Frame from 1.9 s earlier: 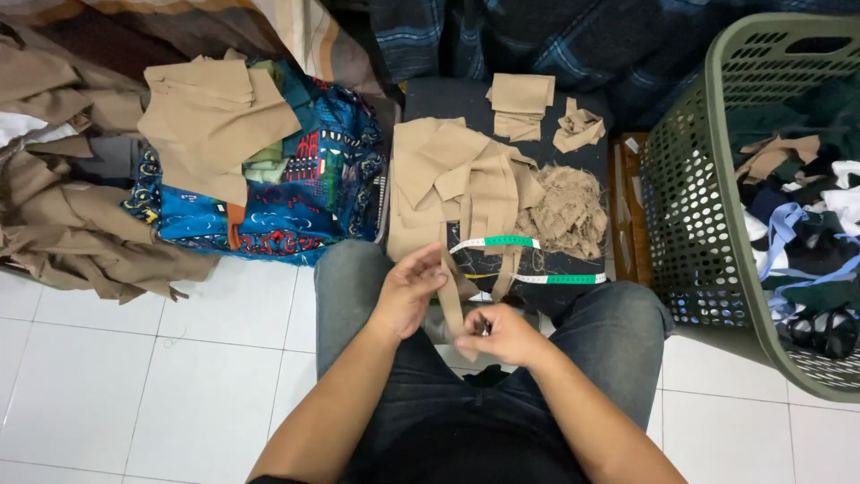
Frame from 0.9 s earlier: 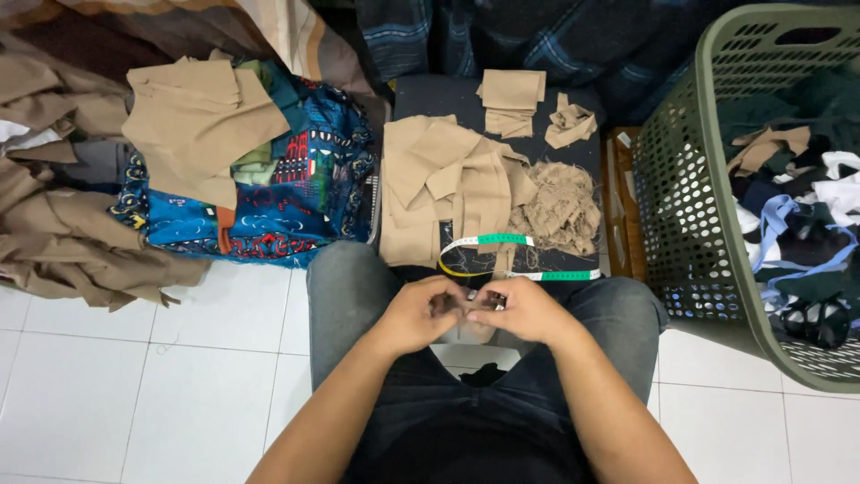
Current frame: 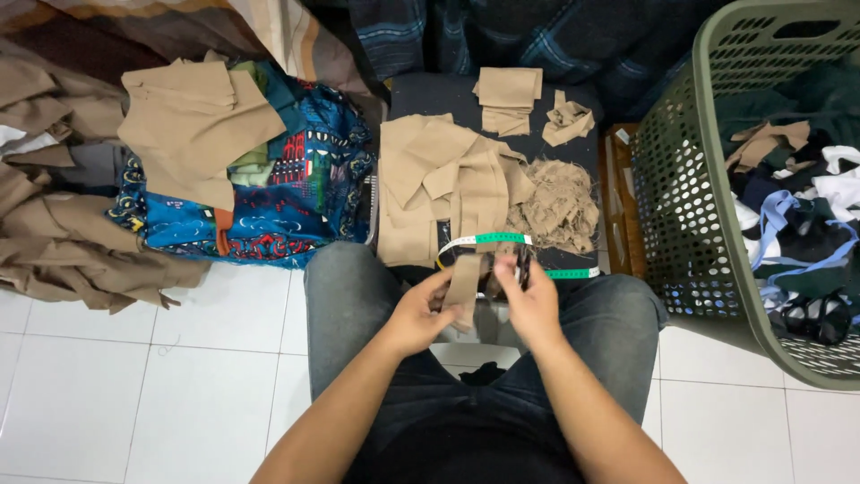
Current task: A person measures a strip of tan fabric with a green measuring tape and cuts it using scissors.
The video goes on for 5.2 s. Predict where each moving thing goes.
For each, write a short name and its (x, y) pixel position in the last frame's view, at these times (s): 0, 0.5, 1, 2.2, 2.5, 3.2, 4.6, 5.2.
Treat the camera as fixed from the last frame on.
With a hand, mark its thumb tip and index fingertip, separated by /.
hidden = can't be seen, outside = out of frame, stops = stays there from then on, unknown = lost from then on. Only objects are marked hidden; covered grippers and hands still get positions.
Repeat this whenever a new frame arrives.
tan fabric strip: (464, 284) (456, 287) (449, 290) (474, 301) (474, 295) (471, 301) (478, 306) (481, 308)
small black thread snips: (523, 268) (486, 305) (485, 304) (499, 299) (497, 296) (493, 305) (502, 315) (503, 314)
left hand: (465, 310)/(464, 266) (460, 294)/(464, 289) (449, 287)/(450, 288) (475, 290)/(477, 289) (476, 286)/(479, 285) (476, 290)/(477, 287) (493, 307)/(489, 296) (489, 306)/(488, 298)
right hand: (496, 267)/(501, 259) (457, 308)/(466, 310) (488, 287)/(471, 273) (500, 304)/(493, 290) (496, 303)/(491, 288) (498, 311)/(495, 299) (504, 322)/(506, 306) (506, 324)/(506, 309)

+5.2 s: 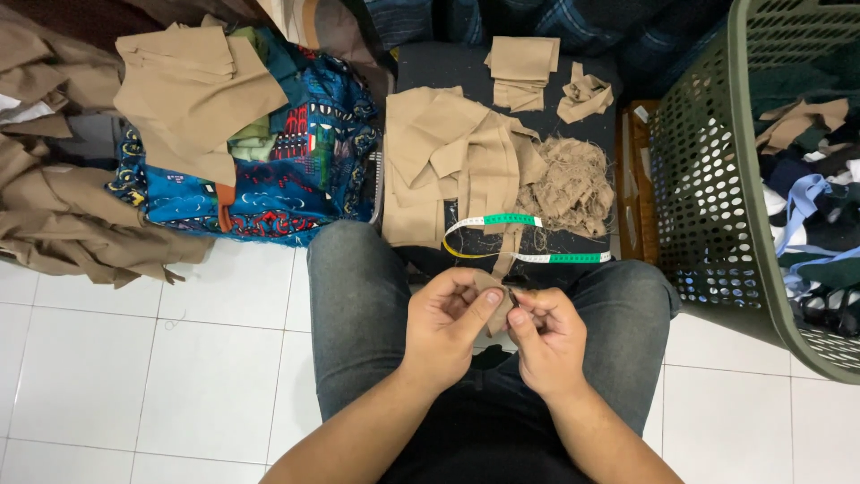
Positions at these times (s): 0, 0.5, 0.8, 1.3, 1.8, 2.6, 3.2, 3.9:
small black thread snips: (515, 300) (518, 298) (515, 300) (514, 300) (496, 304) (515, 300) stops
left hand: (502, 292)/(501, 284) (503, 288)/(504, 282) (506, 291)/(508, 286) (508, 291)/(511, 286) (485, 298)/(489, 300) (508, 297)/(509, 299) stops
right hand: (518, 310)/(518, 295) (523, 304)/(522, 289) (517, 308)/(516, 290) (515, 307)/(515, 289) (500, 315)/(499, 305) (517, 312)/(517, 298) stops

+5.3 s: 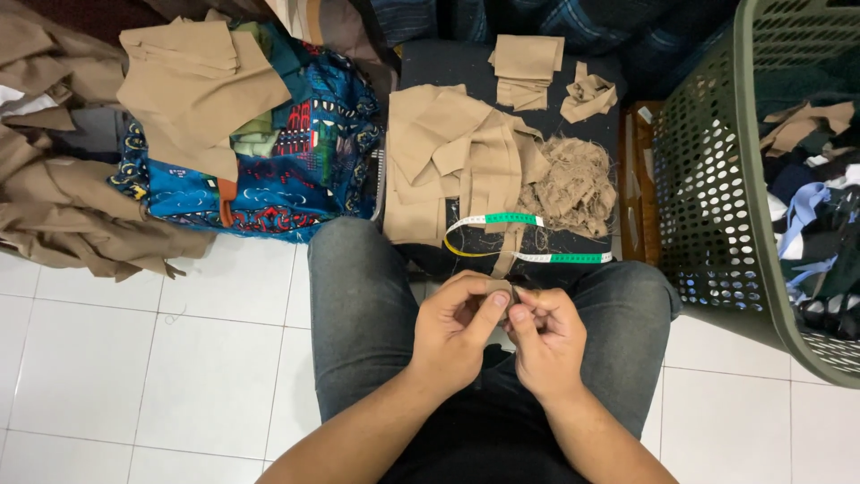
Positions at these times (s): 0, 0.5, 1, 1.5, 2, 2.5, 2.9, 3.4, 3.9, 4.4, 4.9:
tan fabric strip: (500, 289) (499, 290) (501, 291) (504, 294) (505, 295) (505, 296) (506, 296) (506, 298) (498, 308) (508, 297) (484, 316)
small black thread snips: (516, 297) (516, 298) (517, 299) (521, 298) (520, 299) (520, 299) (520, 300) (526, 296) (559, 303) (608, 276) (524, 308)
left hand: (504, 297)/(510, 297) (504, 298)/(510, 298) (509, 296)/(514, 298) (508, 298)/(516, 296) (511, 299)/(516, 304) (511, 301)/(518, 305) (514, 302)/(518, 307) (511, 300)/(519, 307) (514, 308)/(510, 310) (479, 324)/(474, 321) (494, 318)/(496, 321)
right hand: (518, 311)/(519, 302) (518, 312)/(518, 299) (518, 307)/(521, 290) (523, 305)/(523, 291) (521, 309)/(523, 292) (521, 309)/(523, 294) (520, 310)/(524, 293) (531, 305)/(528, 290) (524, 298)/(524, 299) (574, 267)/(574, 276) (498, 313)/(495, 290)

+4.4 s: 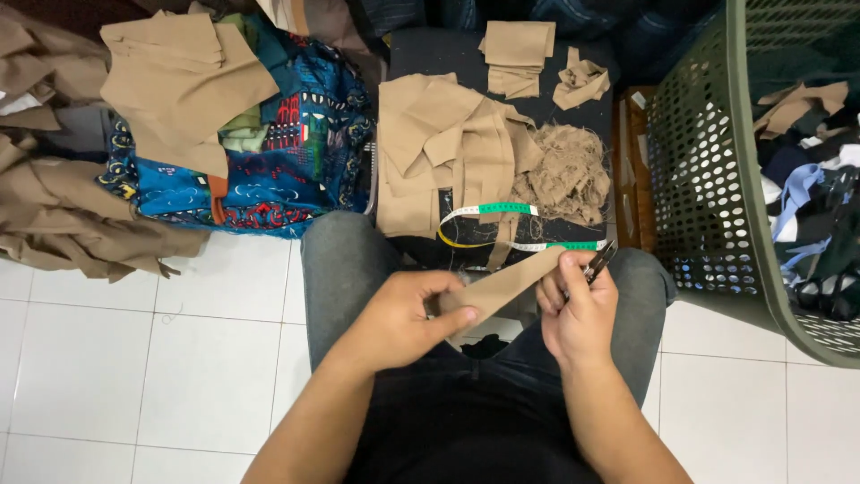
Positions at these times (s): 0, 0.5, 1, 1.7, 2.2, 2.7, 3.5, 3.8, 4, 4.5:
tan fabric strip: (500, 286) (476, 306) (470, 293) (467, 281) (460, 267) (467, 271) (475, 272) (462, 274) (458, 275) (454, 274)
small black thread snips: (599, 262) (516, 296) (510, 288) (511, 287) (510, 285) (515, 281) (519, 311) (520, 312) (514, 293) (502, 302)
left hand: (470, 314)/(465, 310) (485, 307)/(487, 310) (470, 288)/(472, 269) (473, 267)/(461, 277) (467, 269)/(433, 243) (478, 279)/(471, 256) (482, 298)/(483, 278) (487, 301)/(484, 254) (485, 301)/(478, 251) (479, 295)/(470, 257)
right hand: (566, 255)/(566, 263) (491, 302)/(487, 280) (471, 303)/(475, 288) (474, 296)/(484, 273) (470, 294)/(482, 279) (500, 283)/(492, 277) (486, 308)/(497, 317) (485, 315)/(498, 326) (514, 309)/(494, 302) (502, 314)/(489, 294)

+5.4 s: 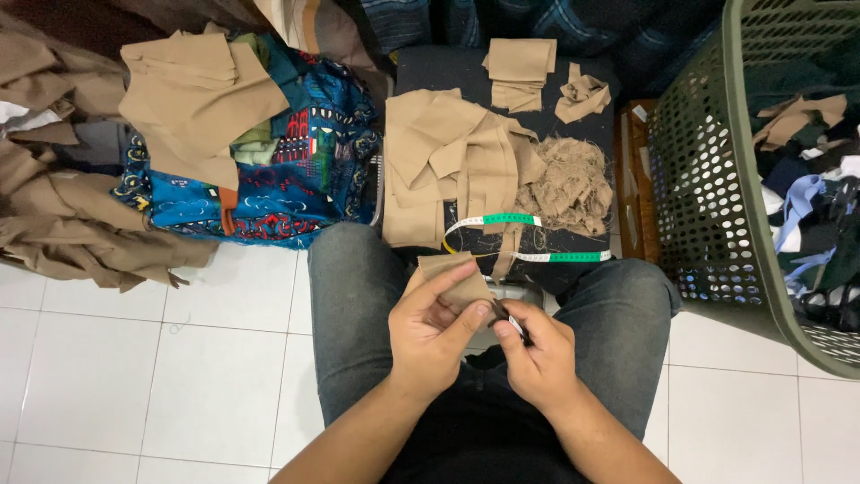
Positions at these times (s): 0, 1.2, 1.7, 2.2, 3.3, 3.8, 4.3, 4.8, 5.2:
small black thread snips: (505, 316) (509, 320) (512, 321) (530, 325) (505, 316) stops

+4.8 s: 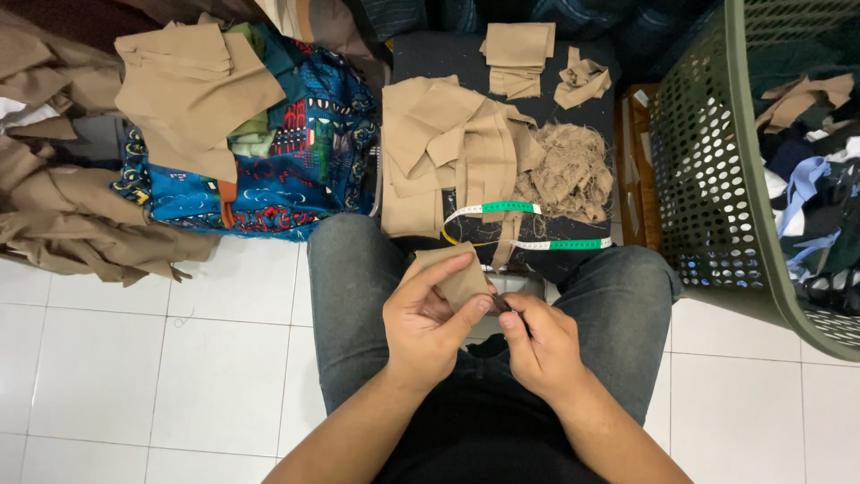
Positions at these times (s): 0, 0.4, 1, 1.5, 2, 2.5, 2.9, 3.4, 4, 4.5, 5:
tan fabric strip: (456, 274) (458, 277) (459, 280) (459, 279) (460, 279) (464, 279) (470, 279) (470, 278) (470, 285) stops
small black thread snips: (504, 305) (505, 305) (509, 306) (507, 306) (506, 305) (537, 314) (523, 297) (527, 296) (505, 292) stops
left hand: (488, 299)/(465, 253) (488, 300)/(467, 254) (489, 299)/(470, 255) (490, 302)/(470, 259) (491, 301)/(470, 258) (489, 293)/(476, 263) (486, 279)/(480, 259) (489, 280)/(475, 248) (492, 290)/(471, 252) stops
right hand: (506, 308)/(495, 304) (507, 306)/(495, 304) (508, 307)/(501, 300) (507, 307)/(498, 299) (509, 307)/(498, 303) (503, 318)/(518, 294) (497, 293)/(500, 290) (501, 300)/(505, 295) (515, 297)/(491, 309) (511, 300)/(493, 314) (511, 300)/(494, 316)

